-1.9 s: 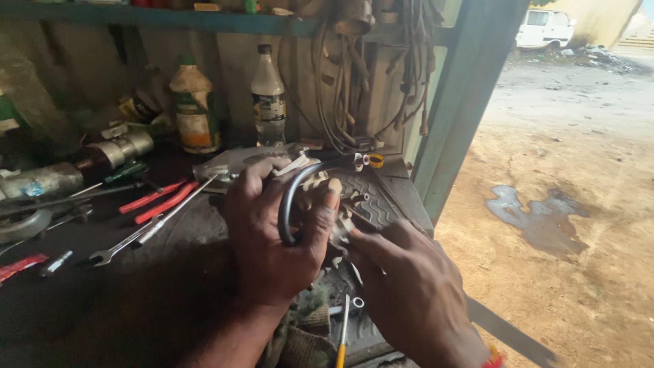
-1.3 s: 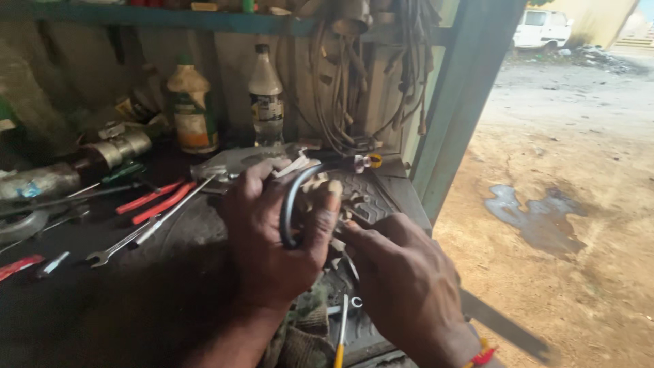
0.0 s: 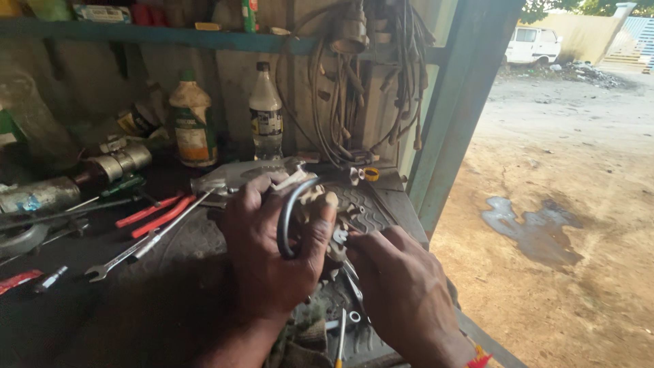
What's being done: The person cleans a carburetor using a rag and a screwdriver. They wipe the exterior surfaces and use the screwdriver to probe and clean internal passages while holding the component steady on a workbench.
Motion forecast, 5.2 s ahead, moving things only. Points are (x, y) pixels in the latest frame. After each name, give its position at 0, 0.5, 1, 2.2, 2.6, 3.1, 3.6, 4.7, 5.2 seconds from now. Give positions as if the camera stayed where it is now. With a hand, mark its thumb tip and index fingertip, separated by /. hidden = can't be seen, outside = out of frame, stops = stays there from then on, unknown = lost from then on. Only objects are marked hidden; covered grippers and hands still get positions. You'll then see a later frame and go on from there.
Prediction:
metal carburetor with black hose: (314, 222) (316, 224) (316, 224) (313, 225) (313, 226) (311, 228) (301, 231) (293, 229) (290, 224)
long hacksaw blade: (464, 323) (464, 329) (461, 321) (471, 301) (464, 302) (465, 301) hidden hidden (438, 255)
left hand: (332, 210)/(309, 183) (333, 211)/(313, 186) (330, 215)/(309, 183) (324, 215)/(303, 185) (324, 212)/(304, 187) (323, 216)/(302, 185) (309, 208)/(296, 190) (295, 207)/(282, 182) (285, 203)/(270, 180)
right hand: (351, 253)/(350, 243) (351, 251)/(352, 242) (351, 245)/(353, 234) (358, 261)/(362, 254) (353, 260)/(355, 257) (358, 254)/(356, 248) (370, 254)/(363, 247) (353, 247)/(333, 237) (360, 251)/(337, 234)

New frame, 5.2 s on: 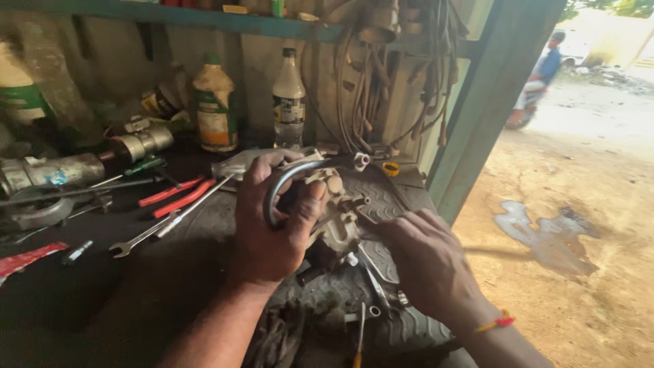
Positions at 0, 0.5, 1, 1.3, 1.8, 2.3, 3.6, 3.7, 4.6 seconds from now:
metal carburetor with black hose: (325, 210) (305, 198) (320, 201) (320, 200) (319, 199) (313, 200) (308, 194) (309, 193) (325, 190)
long hacksaw blade: (472, 250) (495, 280) (485, 275) (479, 278) (483, 282) (479, 263) (481, 282) (485, 291) (484, 298)
left hand: (321, 188)/(306, 164) (271, 153)/(279, 146) (301, 158)/(311, 152) (307, 157)/(313, 152) (304, 156)/(311, 153) (291, 160)/(299, 145) (287, 146)/(293, 147) (287, 146)/(296, 152) (311, 144)/(304, 149)
right hand: (389, 242)/(367, 224) (402, 224)/(400, 208) (378, 226)/(369, 206) (375, 219)/(371, 200) (369, 223)/(368, 212) (376, 228)/(376, 221) (379, 237)/(378, 225) (383, 238)/(377, 222) (382, 226)/(379, 215)

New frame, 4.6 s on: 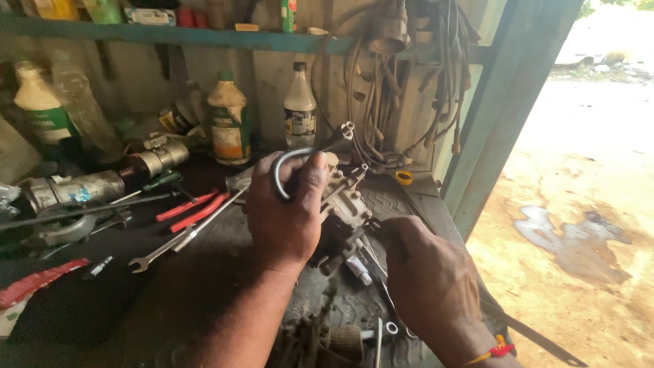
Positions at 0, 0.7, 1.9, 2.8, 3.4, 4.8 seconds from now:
metal carburetor with black hose: (333, 204) (341, 205) (349, 195) (352, 199) (354, 200) (335, 191)
long hacksaw blade: (498, 314) (495, 321) (506, 289) (505, 296) (515, 319) (426, 330)
left hand: (318, 159)/(312, 164) (359, 182)/(342, 171) (363, 236)/(332, 156) (376, 237)/(336, 161) (376, 244)/(334, 164) (366, 221)/(301, 172)
right hand: (391, 239)/(388, 228) (393, 248)/(385, 233) (394, 253)/(385, 230) (399, 252)/(390, 234) (416, 245)/(410, 235) (385, 227)/(388, 197)

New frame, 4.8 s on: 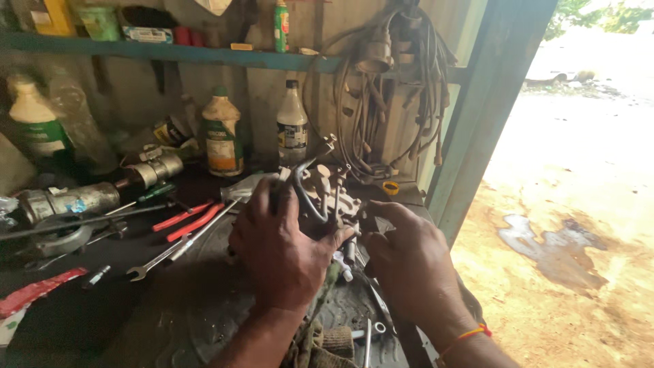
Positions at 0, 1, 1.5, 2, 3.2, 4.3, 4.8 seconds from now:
metal carburetor with black hose: (321, 202) (318, 203) (318, 204) (316, 204) (320, 208) (335, 224) (337, 226)
long hacksaw blade: (406, 332) (401, 331) (388, 334) (394, 335) (401, 334) (423, 321) (424, 311)
left hand: (350, 230)/(288, 184) (347, 228)/(283, 187) (348, 225)/(290, 178) (346, 229)/(287, 185) (349, 237)/(292, 186) (351, 264)/(323, 187) (351, 265)/(322, 185)
right hand: (368, 236)/(370, 208) (367, 232)/(371, 207) (360, 233)/(358, 208) (365, 232)/(365, 201) (365, 242)/(365, 217) (394, 244)/(386, 228) (403, 235)/(401, 209)

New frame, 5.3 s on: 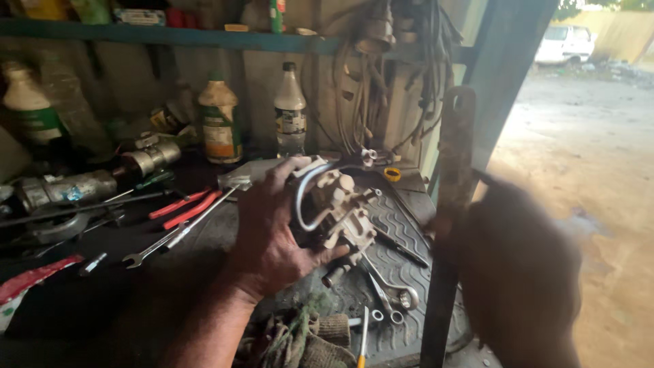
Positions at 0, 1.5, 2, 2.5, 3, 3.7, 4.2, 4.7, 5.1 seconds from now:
long hacksaw blade: (448, 235) (488, 128) (500, 132) (503, 118) (499, 138) (505, 145) (507, 159) (497, 265) (493, 267)
right hand: (447, 234)/(453, 219) (399, 187)/(408, 178) (405, 188)/(416, 180) (403, 204)/(419, 187) (409, 201)/(419, 186) (410, 208)/(409, 214) (404, 205)/(401, 203) (378, 233)/(376, 218) (374, 232)/(378, 220)

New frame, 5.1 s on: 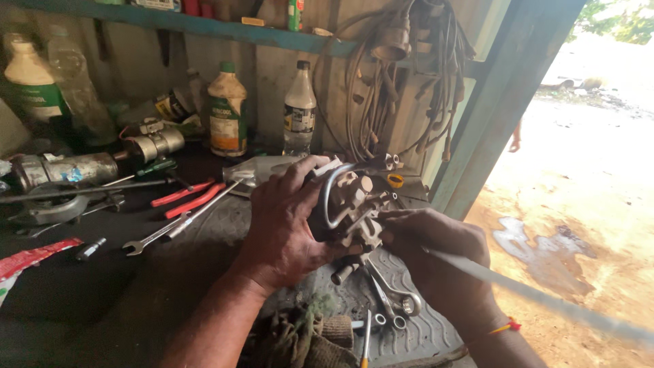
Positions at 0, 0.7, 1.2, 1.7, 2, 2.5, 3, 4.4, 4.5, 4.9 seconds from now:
long hacksaw blade: (501, 280) (493, 302) (498, 295) (494, 297) (483, 270) (502, 246) (494, 274) (502, 270) (506, 259) (504, 247)
right hand: (385, 238)/(389, 226) (382, 236)/(383, 226) (385, 240)/(385, 227) (377, 239)/(380, 227) (377, 245)/(379, 230) (385, 232)/(383, 226) (381, 237)/(381, 222) (391, 234)/(388, 228) (392, 234)/(389, 230) (397, 229)/(387, 219)

